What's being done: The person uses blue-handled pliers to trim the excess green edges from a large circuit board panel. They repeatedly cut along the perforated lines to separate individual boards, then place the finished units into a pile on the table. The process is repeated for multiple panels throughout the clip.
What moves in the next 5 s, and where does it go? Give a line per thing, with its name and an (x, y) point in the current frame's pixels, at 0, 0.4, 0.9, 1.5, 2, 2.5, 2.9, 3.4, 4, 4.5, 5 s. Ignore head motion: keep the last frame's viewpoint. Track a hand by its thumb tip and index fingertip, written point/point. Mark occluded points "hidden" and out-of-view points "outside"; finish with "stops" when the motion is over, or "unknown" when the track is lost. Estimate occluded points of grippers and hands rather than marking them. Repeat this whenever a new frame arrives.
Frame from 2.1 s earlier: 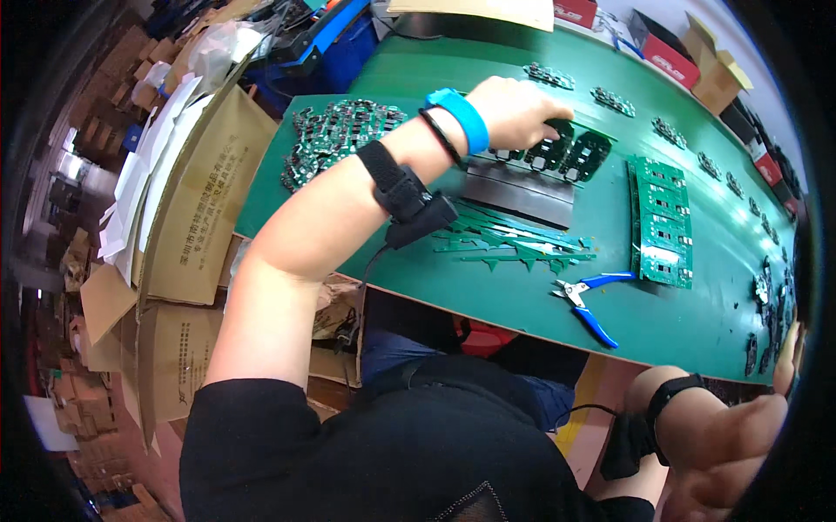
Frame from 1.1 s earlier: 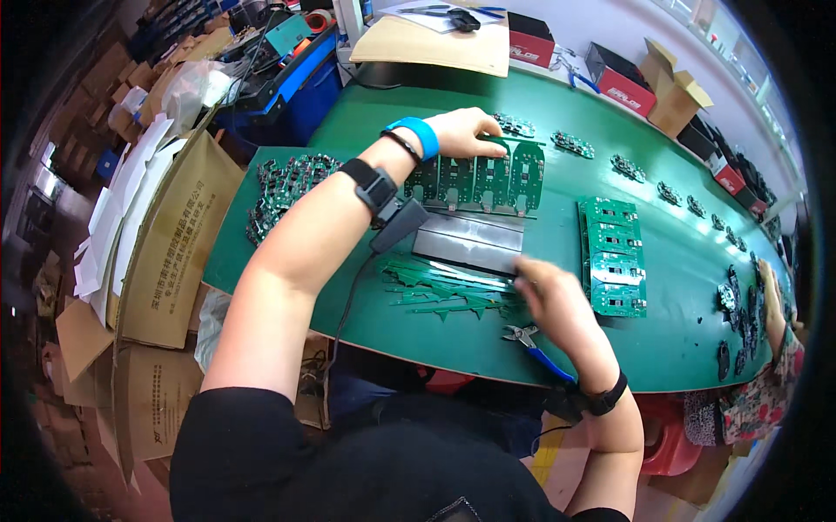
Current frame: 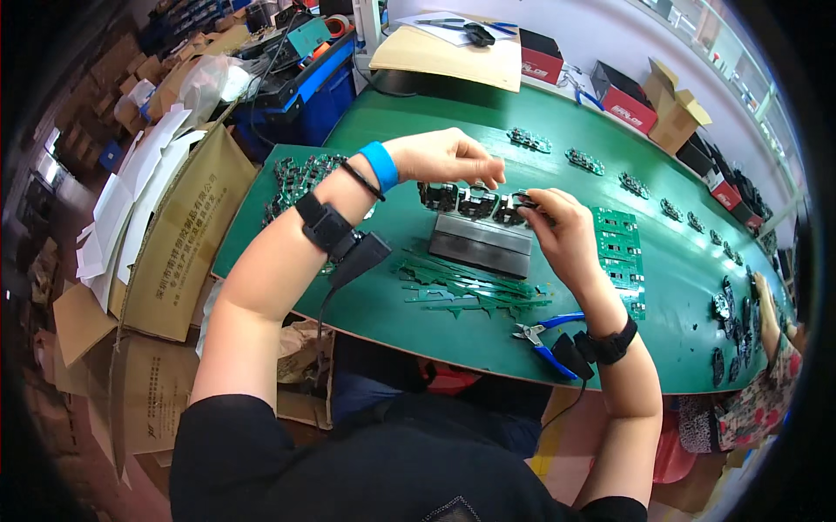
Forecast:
green circuit board panel: (619, 258) (619, 258) (619, 258) (619, 258) (619, 258) (619, 258) (619, 258) (619, 258) (619, 258) (610, 258) (501, 245)
small green circuit board: hidden hidden (464, 144) (490, 107) (498, 123) stops
small green circuit board: hidden hidden (440, 167) (465, 144) (405, 112) (446, 107) stops
pair of small circuit boards: hidden hidden (521, 203) (548, 263) (542, 268) (559, 251) (560, 247) (534, 247) (335, 170) (302, 190) (317, 208)
thin green edge strip: (475, 234) (475, 234) (475, 234) (475, 234) (475, 234) (475, 234) (492, 230) (484, 244) (474, 260) (474, 260) hidden
left hand: (500, 177)/(499, 183) (484, 193)/(479, 180) (463, 135)/(456, 136) (460, 115)/(448, 115) (380, 81)/(385, 98) (473, 200)/(466, 192) (466, 224)/(464, 221) (553, 272)/(541, 222) (334, 194)/(318, 149) (311, 199)/(285, 162) (477, 240)/(491, 213)
right hand: (525, 212)/(528, 199) (519, 196)/(523, 185) (517, 180)/(520, 178) (545, 251)/(543, 233) (538, 256)/(534, 238) (562, 237)/(560, 221) (566, 229)/(564, 213) (540, 232)/(538, 217) (606, 236)/(614, 214) (595, 286)/(636, 228) (484, 314)/(547, 225)

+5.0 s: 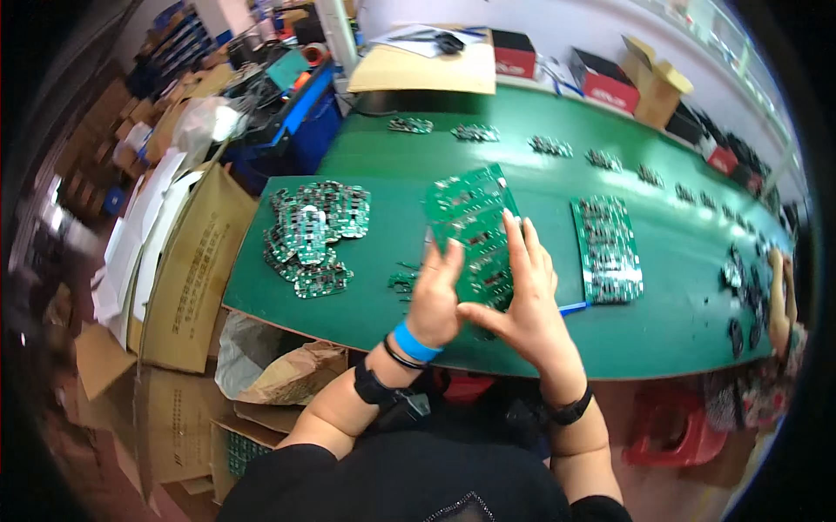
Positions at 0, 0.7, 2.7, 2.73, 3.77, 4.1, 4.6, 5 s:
blue-handled pliers: (572, 308) (580, 308) (469, 281) (468, 281) (466, 294) (473, 294) (446, 293) (445, 292)
green circuit board panel: (475, 243) (411, 291) (422, 309) (421, 309) (397, 306) (404, 290) stops
left hand: (453, 241)/(467, 214) (377, 264)/(426, 256) (400, 294)/(420, 268) (401, 294)/(421, 268) (356, 272)/(408, 261) (364, 266)/(389, 248) (378, 276)/(394, 250) (378, 275)/(392, 251)
right hand: (472, 312)/(519, 217) (574, 334)/(579, 299) (493, 306)/(493, 261) (492, 306)/(493, 261) (487, 315)/(488, 272) (500, 319)/(500, 268) (476, 320)/(473, 267) (475, 319)/(472, 267)

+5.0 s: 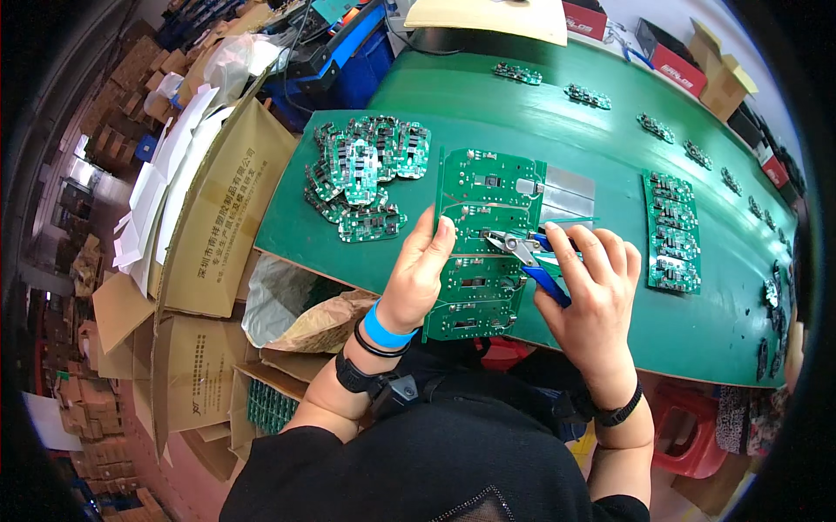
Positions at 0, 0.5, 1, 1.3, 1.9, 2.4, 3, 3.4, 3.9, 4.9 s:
blue-handled pliers: (529, 254) (541, 249) (545, 250) (563, 245) (514, 273) (516, 273) (554, 257) (546, 249) (533, 288) (505, 292)
green circuit board panel: (482, 245) (479, 247) (462, 260) (466, 244) (472, 224) (472, 223) (460, 234) (462, 258) (460, 212) (455, 207)
left hand: (445, 225)/(461, 198) (431, 215)/(457, 195) (420, 215)/(481, 208) (414, 204)/(466, 198) (426, 192)/(449, 171) (428, 190)/(451, 168) (403, 192)/(448, 183) (422, 207)/(486, 208) (408, 174)/(440, 160) (407, 168)/(433, 153)
right hand: (545, 287)/(555, 229) (556, 279)/(566, 230) (552, 281)/(563, 234) (572, 277)/(587, 226) (534, 304)/(538, 248) (534, 302)/(538, 246) (562, 286)/(573, 238) (554, 278)/(565, 233) (552, 318)/(558, 259) (528, 320)/(525, 267)

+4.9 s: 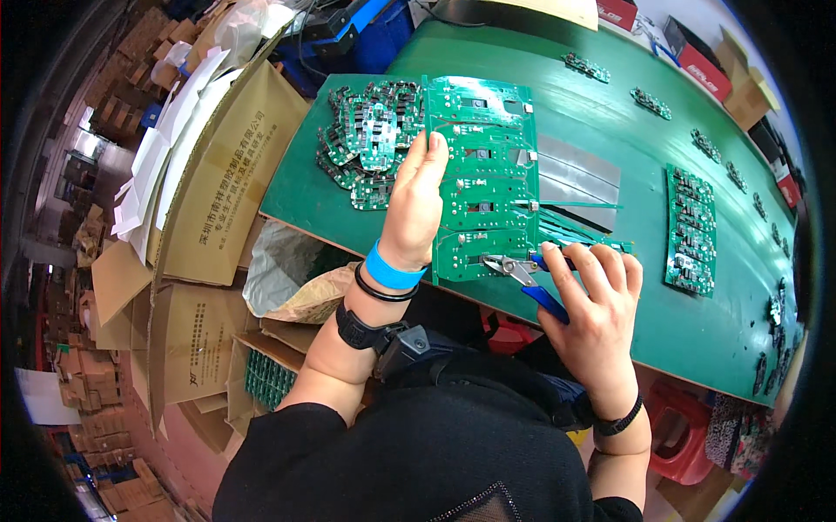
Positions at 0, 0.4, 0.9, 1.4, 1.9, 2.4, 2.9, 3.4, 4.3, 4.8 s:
blue-handled pliers: (529, 275) (564, 259) (578, 235) (602, 309) (608, 289) stops
green circuit board panel: (482, 180) (467, 182) (489, 235) (491, 238) (538, 288) (560, 126) (597, 152) (598, 158) (561, 125) (552, 160)
thin green edge strip: hidden hidden hidden hidden hidden hidden hidden hidden (559, 181) (556, 206)
left hand: (433, 134)/(462, 121) (412, 141)/(452, 131) (455, 180)/(519, 184) (460, 183)/(522, 188) (512, 209)/(567, 233) (561, 116)/(579, 88) (600, 143)/(621, 133) (593, 146)/(617, 139) (588, 105)/(587, 96) (582, 124)/(580, 125)
right hand: (548, 307)/(553, 251) (573, 292)/(587, 240) (583, 265)/(599, 221) (607, 333)/(625, 290) (589, 282)/(581, 267) (581, 238)/(574, 227) (586, 257)/(581, 252) (582, 250)/(582, 248) (612, 223)/(614, 206) (614, 230)/(610, 224)

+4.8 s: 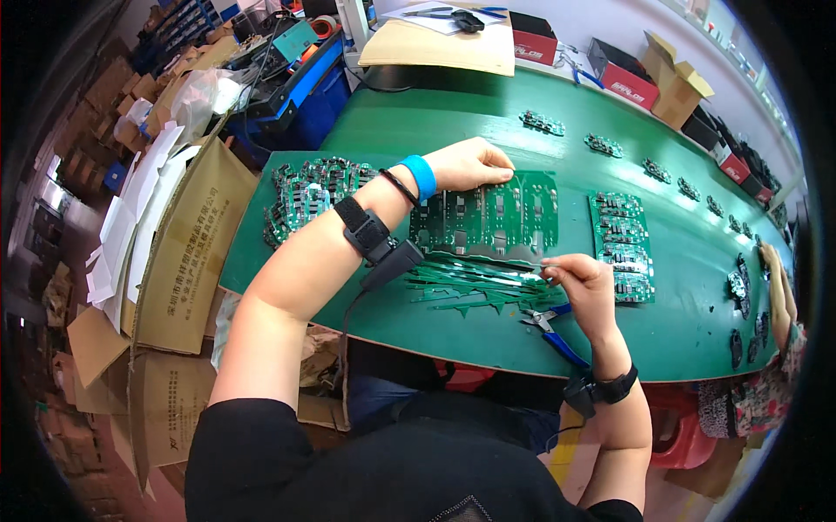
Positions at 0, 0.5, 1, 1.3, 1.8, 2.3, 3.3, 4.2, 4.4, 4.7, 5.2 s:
green circuit board panel: (485, 215) (495, 212) (488, 202) (487, 191) hidden hidden hidden hidden hidden hidden hidden
small green circuit board: hidden hidden hidden hidden (459, 95) (496, 111) stops
small green circuit board: hidden hidden hidden hidden (440, 124) (453, 116) (424, 107) stops
pair of small circuit boards: hidden hidden hidden hidden (535, 212) (556, 249) (541, 231) (307, 179) (308, 177) (309, 187) (309, 187)
thin green edge strip: (490, 260) (472, 274) (472, 274) (472, 274) hidden hidden hidden hidden hidden hidden hidden
left hand: (510, 177)/(509, 176) (517, 172)/(521, 175) (474, 202)/(478, 192) (481, 161)/(476, 157) (450, 89)/(441, 92) (446, 85)/(434, 87) (544, 273)/(539, 196) (309, 183)/(307, 164) (317, 185)/(300, 168) (327, 183)/(307, 153) (411, 245)/(408, 216)
right hand: (549, 270)/(545, 265) (535, 242)/(522, 217) (519, 201)/(520, 190) (513, 167)/(520, 166) (536, 203)/(535, 196) (558, 245)/(555, 235) (547, 221)/(542, 209) (549, 246)/(546, 231) (604, 262)/(623, 228) (599, 281)/(640, 229) (628, 269)/(636, 243)

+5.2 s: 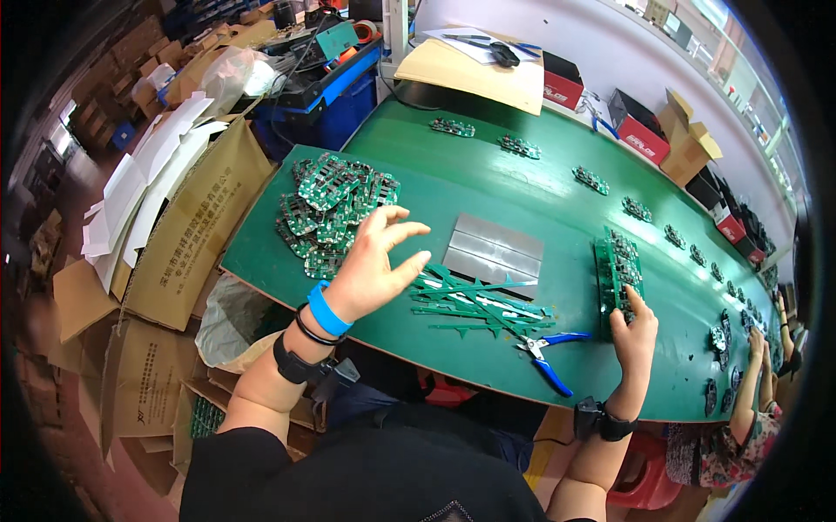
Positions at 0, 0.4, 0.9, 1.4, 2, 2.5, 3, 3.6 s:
blue-handled pliers: (543, 352) (543, 352) (543, 352) (570, 348) (506, 282) stops
green circuit board panel: (619, 281) (675, 289) (482, 272) (431, 271) (447, 303) stops
left hand: (421, 258)/(423, 230) (472, 294)/(479, 278) (453, 250)/(470, 239) (397, 240)/(443, 245) (421, 282)/(445, 266) (428, 289)/(448, 266) stops
right hand: (620, 313)/(631, 289) (696, 314)/(695, 300) (553, 349)/(579, 295) (564, 371)/(577, 337) (513, 312)/(526, 261) stops

